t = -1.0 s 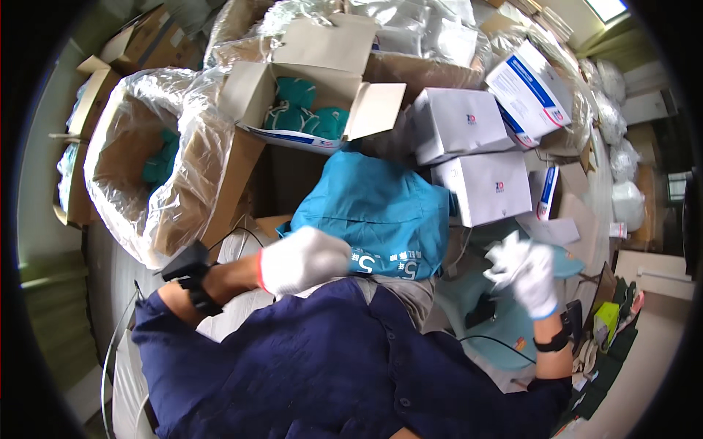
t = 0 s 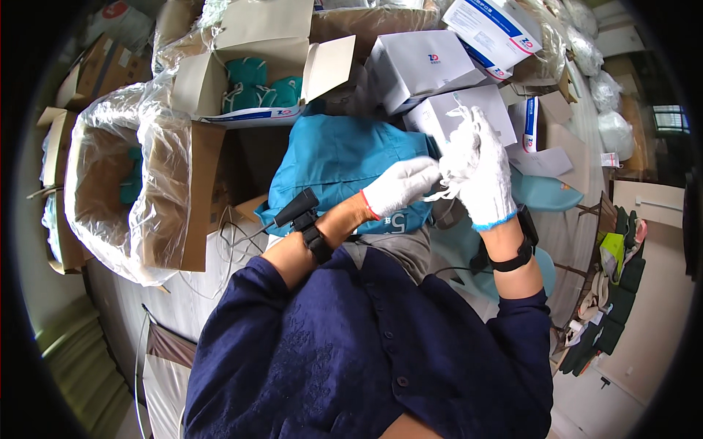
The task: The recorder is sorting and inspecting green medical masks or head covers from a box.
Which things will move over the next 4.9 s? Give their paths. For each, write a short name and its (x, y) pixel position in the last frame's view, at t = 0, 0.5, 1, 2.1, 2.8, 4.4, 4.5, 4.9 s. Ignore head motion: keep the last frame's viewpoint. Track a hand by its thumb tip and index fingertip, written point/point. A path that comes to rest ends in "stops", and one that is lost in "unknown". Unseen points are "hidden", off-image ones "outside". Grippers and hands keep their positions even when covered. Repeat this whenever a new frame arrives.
bundle of white elastic straps: (459, 151) (457, 165) (442, 180) (467, 279) (442, 186) (243, 67) (230, 0) outside
left hand: (436, 171)/(437, 187) (432, 187)/(429, 203) (436, 191)/(427, 216) (363, 292)/(337, 299) (261, 157)/(257, 160) (266, 61)/(268, 67) outside/(240, 5) (242, 87)/(241, 93)
right hand: (461, 143)/(461, 122) (455, 151)/(439, 141) (427, 173)/(426, 174) (451, 283)/(451, 296) (457, 171)/(436, 175) (397, 156)/(397, 155) stops

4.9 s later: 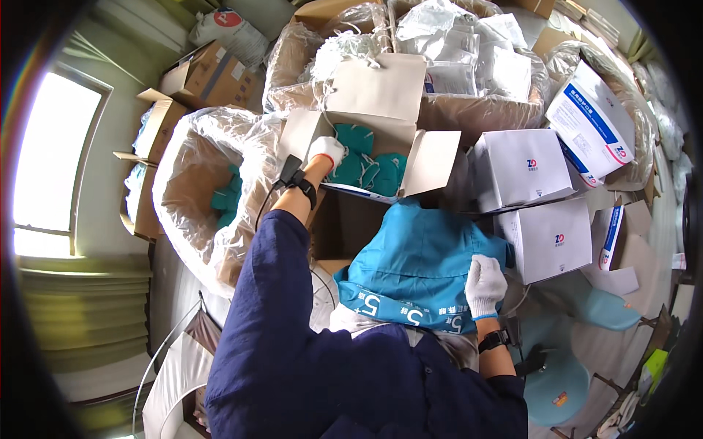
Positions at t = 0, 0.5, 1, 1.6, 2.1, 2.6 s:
stack of green masks: (348, 169) (363, 170) (346, 170) (396, 204) (399, 224) (408, 255)
single green mask: hidden hidden hidden (415, 177) (522, 224) (430, 227)
left hand: (345, 149)/(343, 154) (375, 190)/(370, 169) (333, 149)/(330, 149) (369, 182)/(384, 180) (383, 190)/(393, 185) (401, 221)/(403, 208)
right hand: (478, 261)/(477, 258) (481, 258)/(480, 256) (478, 255)/(478, 253) (451, 199)/(461, 179) (533, 245)/(543, 241) (437, 283)/(444, 273)

